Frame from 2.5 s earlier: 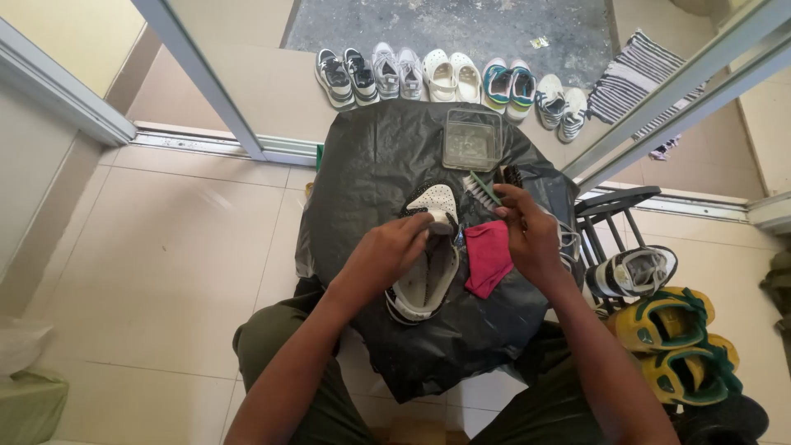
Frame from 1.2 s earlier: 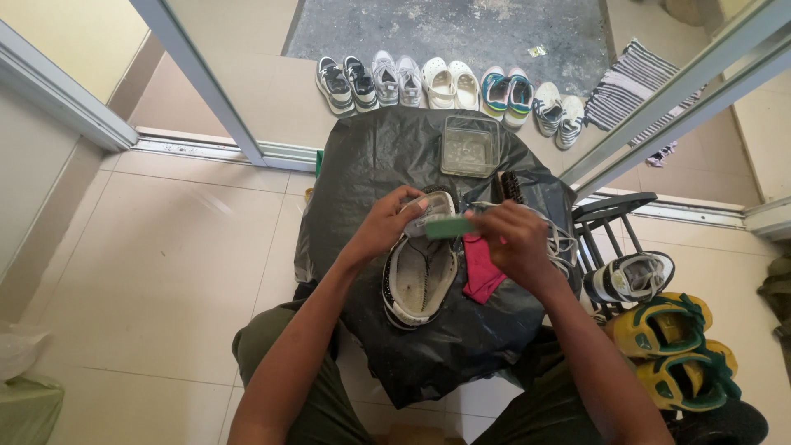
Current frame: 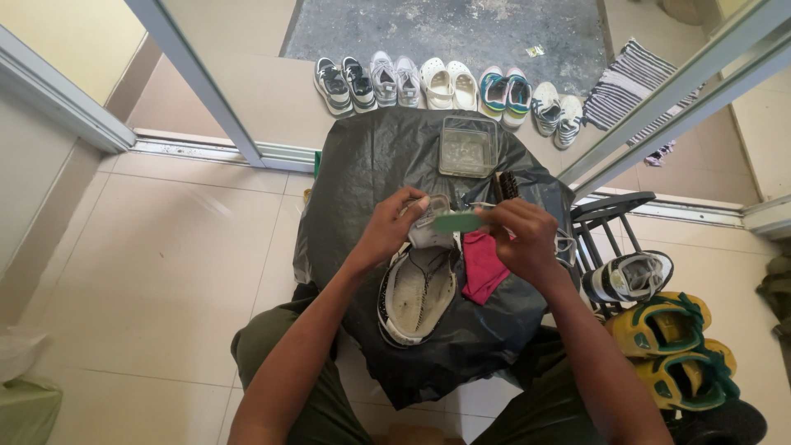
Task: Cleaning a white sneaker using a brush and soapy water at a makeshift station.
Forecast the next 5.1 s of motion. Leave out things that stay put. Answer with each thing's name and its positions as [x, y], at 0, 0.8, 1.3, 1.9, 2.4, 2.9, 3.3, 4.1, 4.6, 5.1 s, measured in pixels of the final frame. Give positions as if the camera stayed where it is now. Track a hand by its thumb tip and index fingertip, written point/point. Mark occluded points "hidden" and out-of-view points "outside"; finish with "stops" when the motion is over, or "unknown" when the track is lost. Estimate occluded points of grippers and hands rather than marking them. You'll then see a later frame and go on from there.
green scrub brush: [471, 221] [462, 241] [471, 211] [478, 223] [485, 236] [484, 230] [485, 216] [476, 221] [483, 212] [472, 227]
left hand: [423, 199]/[430, 199] [420, 201]/[426, 202] [426, 197]/[431, 203] [432, 200]/[437, 205] [448, 216]/[451, 215] [453, 225]/[457, 231] [455, 225]/[457, 236] [453, 223]/[450, 240] [447, 223]/[446, 239] [446, 225]/[446, 240]
right hand: [479, 220]/[484, 227] [468, 229]/[470, 242] [481, 213]/[476, 209] [481, 223]/[490, 221] [498, 231]/[493, 226] [490, 214]/[494, 210] [493, 187]/[497, 187] [483, 194]/[487, 190] [498, 186]/[499, 184] [480, 205]/[482, 201]

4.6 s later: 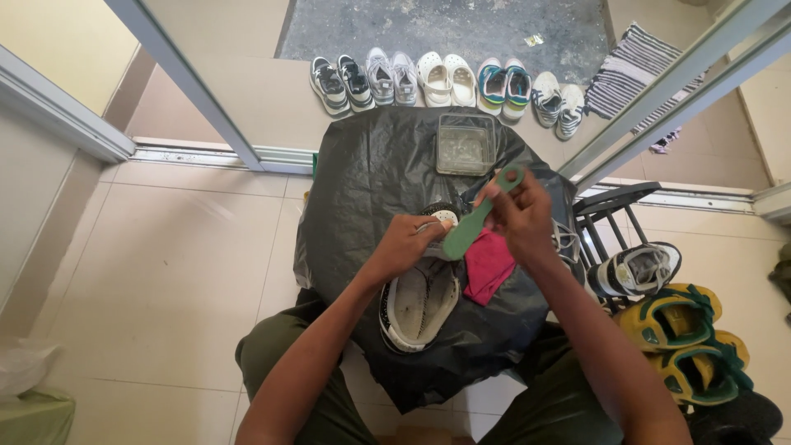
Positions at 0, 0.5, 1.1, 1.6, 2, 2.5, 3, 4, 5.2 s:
green scrub brush: [481, 214] [470, 230] [467, 233] [487, 209] [490, 202] [463, 234] [488, 203] [481, 211] [461, 239]
right hand: [495, 187]/[496, 185] [477, 207]/[479, 203] [469, 212]/[474, 205] [502, 183]/[505, 179] [504, 176]/[510, 173] [466, 210]/[468, 204] [501, 177]/[502, 176] [489, 184]/[489, 182] [462, 218]/[465, 210]

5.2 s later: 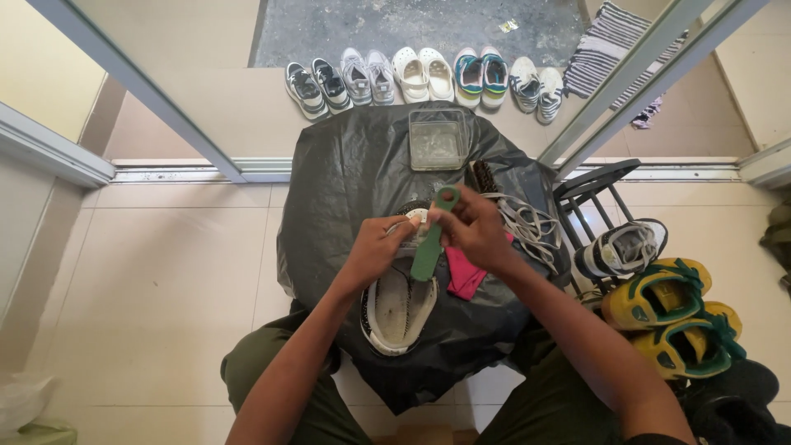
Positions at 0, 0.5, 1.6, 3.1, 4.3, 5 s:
green scrub brush: [434, 236] [452, 205] [436, 229] [497, 145] [447, 137] [457, 129]
right hand: [433, 214]/[436, 206] [458, 178]/[460, 176] [435, 206]/[438, 199] [518, 141]/[512, 139] [451, 143]/[455, 136] [459, 135]/[464, 128]

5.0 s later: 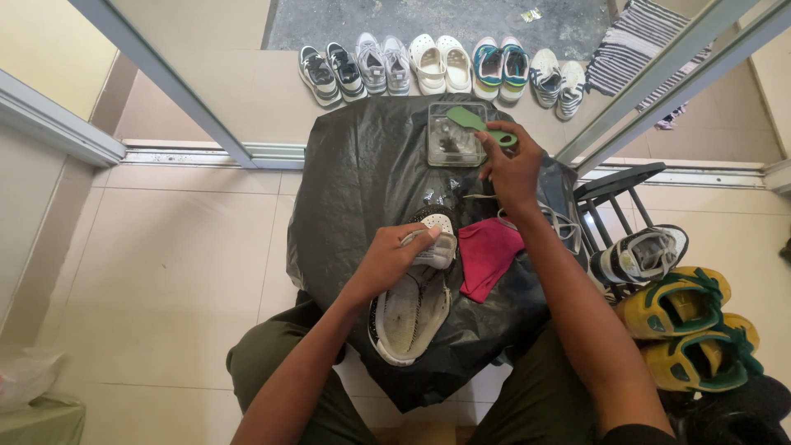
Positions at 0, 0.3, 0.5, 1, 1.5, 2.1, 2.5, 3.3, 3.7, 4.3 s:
green scrub brush: [481, 127] [491, 131] [492, 133] [498, 139] [481, 151] [493, 137] [519, 155] [483, 207] stops
right hand: [483, 133]/[488, 126] [496, 136]/[500, 131] [501, 138]/[504, 135] [508, 146]/[510, 138] [487, 171]/[489, 146] [500, 156]/[503, 144] [545, 149]/[539, 143] [499, 170]/[487, 183] stops

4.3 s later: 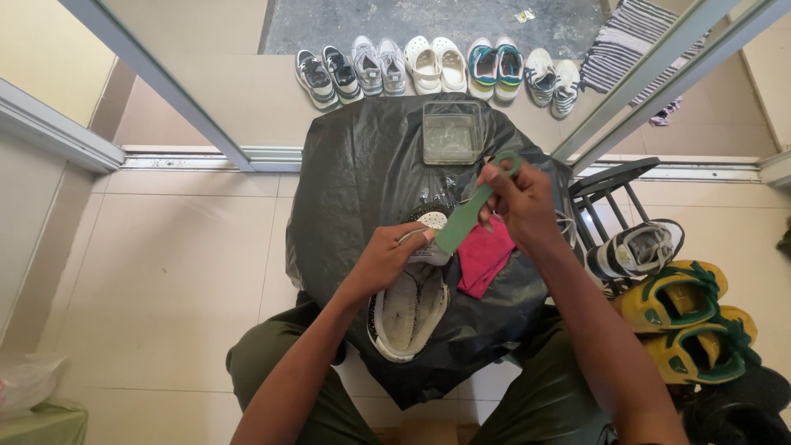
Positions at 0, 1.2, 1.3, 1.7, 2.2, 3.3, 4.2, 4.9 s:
green scrub brush: [476, 203] [477, 200] [476, 210] [475, 208] [495, 193] [471, 205] [461, 221] [461, 217]
right hand: [490, 169]/[482, 182] [491, 162]/[481, 177] [484, 173]/[479, 187] [485, 170]/[479, 184] [512, 156]/[500, 172] [485, 169]/[477, 181] [467, 186]/[465, 197] [470, 181]/[464, 193]

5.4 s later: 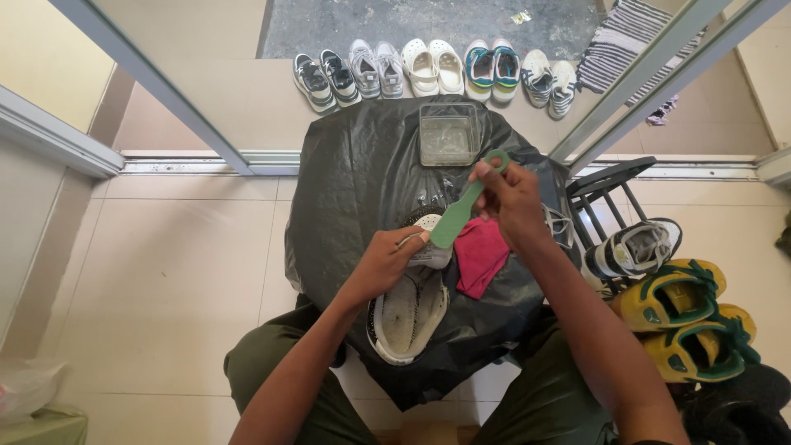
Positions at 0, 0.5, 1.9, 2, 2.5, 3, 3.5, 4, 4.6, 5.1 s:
green scrub brush: [467, 200] [465, 206] [465, 204] [453, 225] [457, 225] [453, 235] [447, 242] [445, 242] [455, 226] [457, 220]
right hand: [483, 164]/[475, 179] [479, 171]/[471, 184] [477, 168]/[468, 183] [456, 190]/[456, 201] [461, 187]/[459, 203] [449, 200]/[450, 212] [441, 210]/[444, 221] [441, 210]/[445, 220] [457, 192]/[455, 207] [463, 187]/[459, 201]

